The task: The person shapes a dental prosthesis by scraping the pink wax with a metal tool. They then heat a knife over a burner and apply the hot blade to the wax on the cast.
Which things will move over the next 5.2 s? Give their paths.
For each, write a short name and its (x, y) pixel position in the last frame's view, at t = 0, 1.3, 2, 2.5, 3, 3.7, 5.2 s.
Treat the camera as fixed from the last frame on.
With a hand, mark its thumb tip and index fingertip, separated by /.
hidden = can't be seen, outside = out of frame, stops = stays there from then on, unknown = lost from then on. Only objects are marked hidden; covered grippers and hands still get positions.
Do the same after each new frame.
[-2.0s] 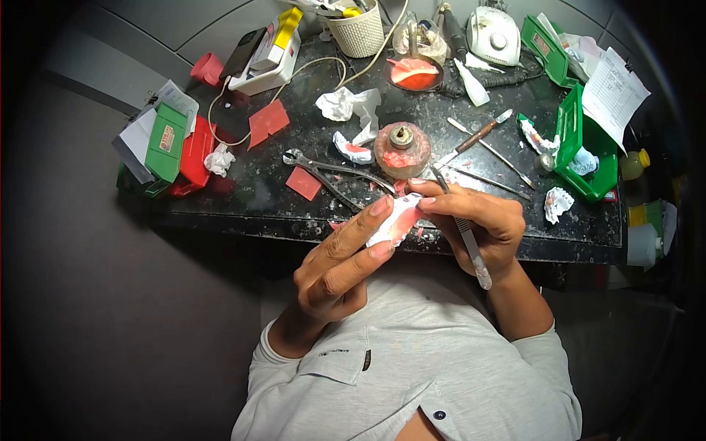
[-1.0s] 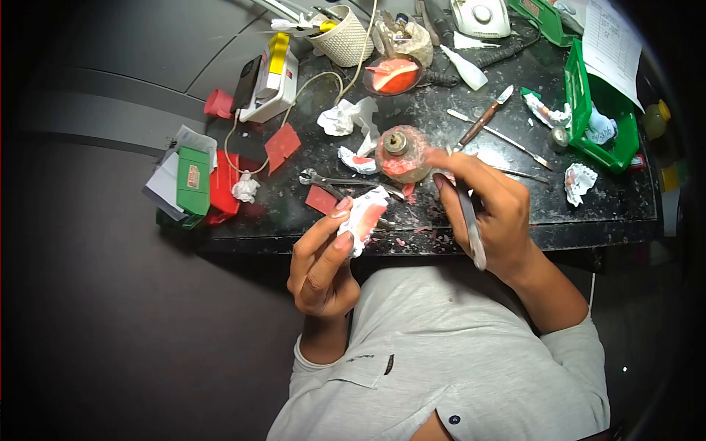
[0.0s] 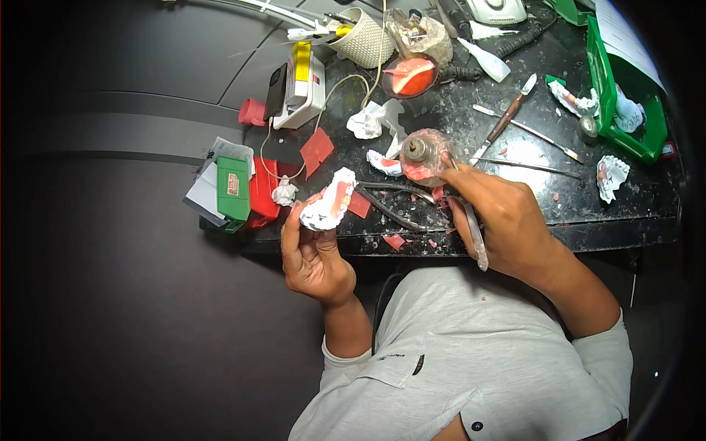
white dental cast with pink wax and teeth: (330, 202) (364, 128) (387, 124) (383, 136) (379, 147) (373, 153) (263, 190)
left hand: (327, 219)/(294, 202) (360, 143)/(333, 117) (387, 143)/(360, 113) unknown
right hand: (460, 204)/(450, 173) (467, 197)/(464, 164) (470, 193)/(471, 159) (469, 196)/(471, 161) (469, 195)/(471, 160) (469, 196)/(471, 160) (465, 186)/(459, 158)

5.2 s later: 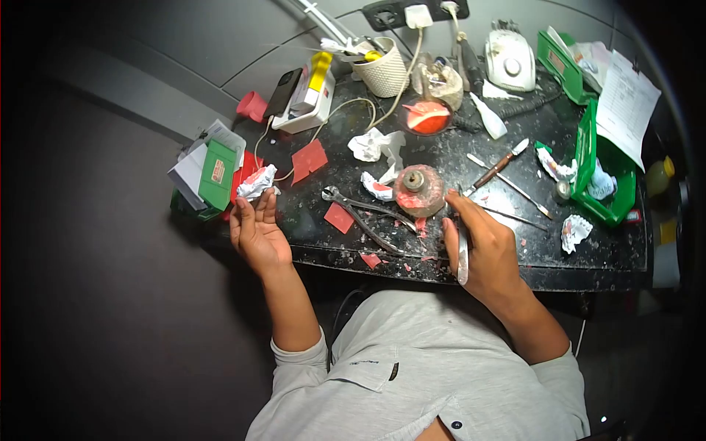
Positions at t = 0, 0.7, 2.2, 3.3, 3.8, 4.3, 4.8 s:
white dental cast with pink wax and teeth: (257, 183) (299, 193) (400, 167) (347, 246) (350, 285) (352, 281) (356, 282)
flat steel scalpel: (462, 240) (468, 229) (466, 247) (476, 247) (478, 238) (475, 242) (475, 246)
left hand: (235, 198)/(244, 188) (273, 204)/(279, 187) (370, 176)/(386, 149) (304, 246)/(323, 212) (298, 280)/(314, 240) (302, 266)/(332, 242) (309, 262)/(346, 233)
right hand: (452, 220)/(453, 196) (455, 205)/(453, 184) (455, 224)/(460, 200) (449, 218)/(444, 197) (449, 212)/(446, 194) (448, 214)/(444, 201) (446, 219)/(440, 205)

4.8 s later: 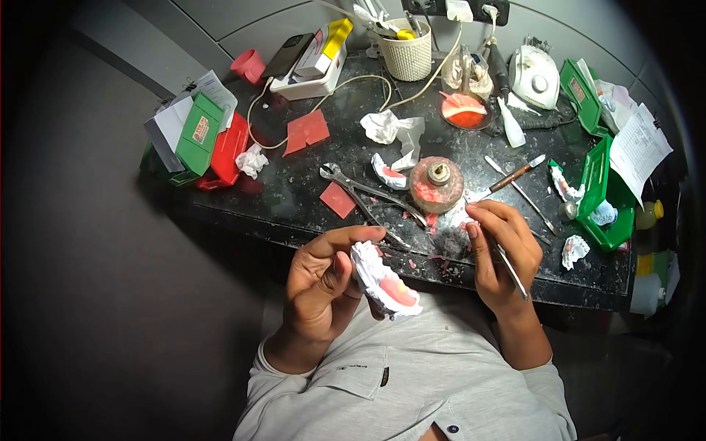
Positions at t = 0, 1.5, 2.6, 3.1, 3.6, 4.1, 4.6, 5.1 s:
white dental cast with pink wax and teeth: (385, 283) (406, 283) (383, 267) (383, 285) (382, 285) (384, 282) (381, 266) (376, 256)
flat steel scalpel: (502, 254) (488, 313) (511, 275) (482, 297) (484, 294) (486, 289) (517, 251) (519, 244)
left hand: (330, 254)/(372, 222) (393, 257)/(424, 237) (350, 202)/(426, 240) (311, 228)/(425, 268) (320, 232)/(425, 270) (311, 228)/(425, 266) (340, 209)/(419, 249) (349, 210)/(411, 232)
right hand: (474, 221)/(473, 206) (434, 306)/(437, 287) (497, 270)/(483, 255) (430, 300)/(431, 284) (429, 293)/(428, 285) (429, 289)/(427, 282) (504, 273)/(492, 239) (507, 260)/(494, 241)

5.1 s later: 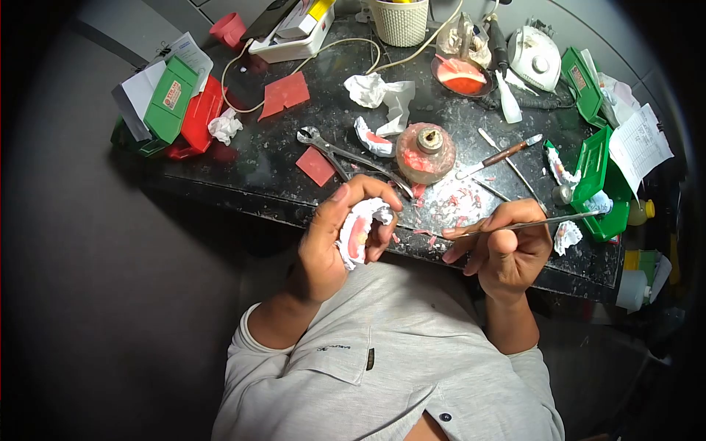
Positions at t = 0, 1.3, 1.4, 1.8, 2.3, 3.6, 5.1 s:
white dental cast with pink wax and teeth: (359, 229) (334, 206) (344, 207) (374, 224) (389, 230) (392, 237) (390, 243)
flat steel scalpel: (521, 225) (522, 221) (522, 222) (512, 229) (478, 285) (466, 303) (478, 251)
left hand: (329, 175)/(398, 204) (278, 156)/(371, 164) (300, 172)/(378, 162) (407, 244)/(385, 180) (424, 238)/(394, 205) (410, 226)/(398, 203) (430, 254)/(402, 220)
right hand: (508, 242)/(492, 219) (488, 218)/(481, 213) (487, 217)/(480, 212) (477, 209)/(479, 201) (427, 250)/(435, 233) (418, 255)/(427, 241) (434, 243)/(429, 235)

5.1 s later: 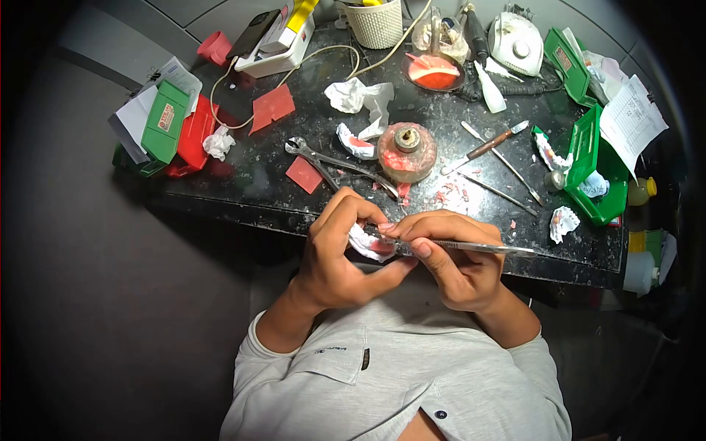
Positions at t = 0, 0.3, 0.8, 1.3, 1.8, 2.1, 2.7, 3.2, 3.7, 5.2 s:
white dental cast with pink wax and teeth: (371, 244) (355, 248) (354, 247) (355, 248) (355, 249) (355, 249) (351, 232) (354, 226) (351, 236) (360, 237)
flat steel scalpel: (458, 245) (438, 244) (434, 246) (435, 243) (434, 242) (435, 243) (493, 215) (464, 238) (470, 272) (450, 287)
left hand: (411, 251)/(382, 220) (294, 185)/(351, 218) (282, 190)/(345, 220) (280, 192)/(346, 221) (280, 190)/(344, 221) (280, 189)/(346, 222) (367, 273)/(344, 189) (398, 255)/(343, 187) (304, 218)/(381, 200) (333, 241)/(383, 193)
right hand: (412, 240)/(406, 233) (397, 245)/(386, 237) (392, 244)/(382, 236) (395, 243)/(383, 238) (395, 242)/(384, 237) (395, 243)/(383, 237) (481, 218)/(466, 215) (430, 237)/(423, 223) (415, 253)/(411, 233) (396, 253)/(389, 240)

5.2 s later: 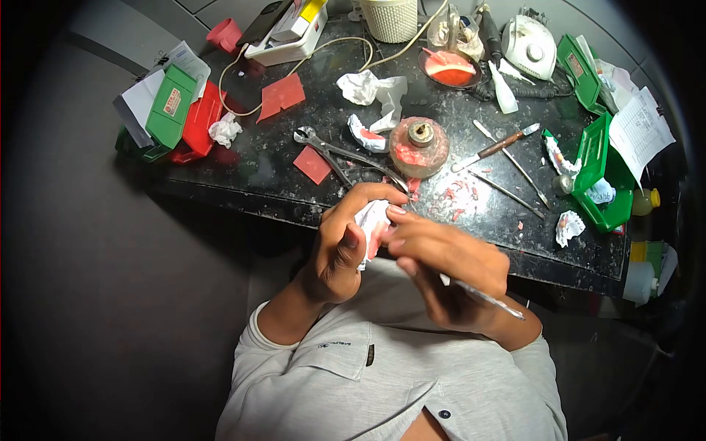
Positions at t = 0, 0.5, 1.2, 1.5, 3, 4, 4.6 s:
white dental cast with pink wax and teeth: (372, 229) (362, 214) (368, 213) (367, 215) (369, 206) (367, 210) (365, 217)
flat steel scalpel: (461, 284) (515, 222) (472, 248) (470, 244) (465, 219) (481, 212) (451, 289)
left hand: (347, 232)/(395, 186) (323, 229)/(392, 174) (405, 269)/(348, 160) (406, 262)/(350, 165) (401, 266)/(351, 152) (401, 267)/(352, 164) (409, 251)/(342, 177)
right hand: (407, 248)/(402, 234) (501, 241)/(496, 215) (419, 245)/(417, 232) (420, 241)/(414, 229) (438, 220)/(420, 215) (469, 209)/(444, 207) (407, 284)/(400, 246)

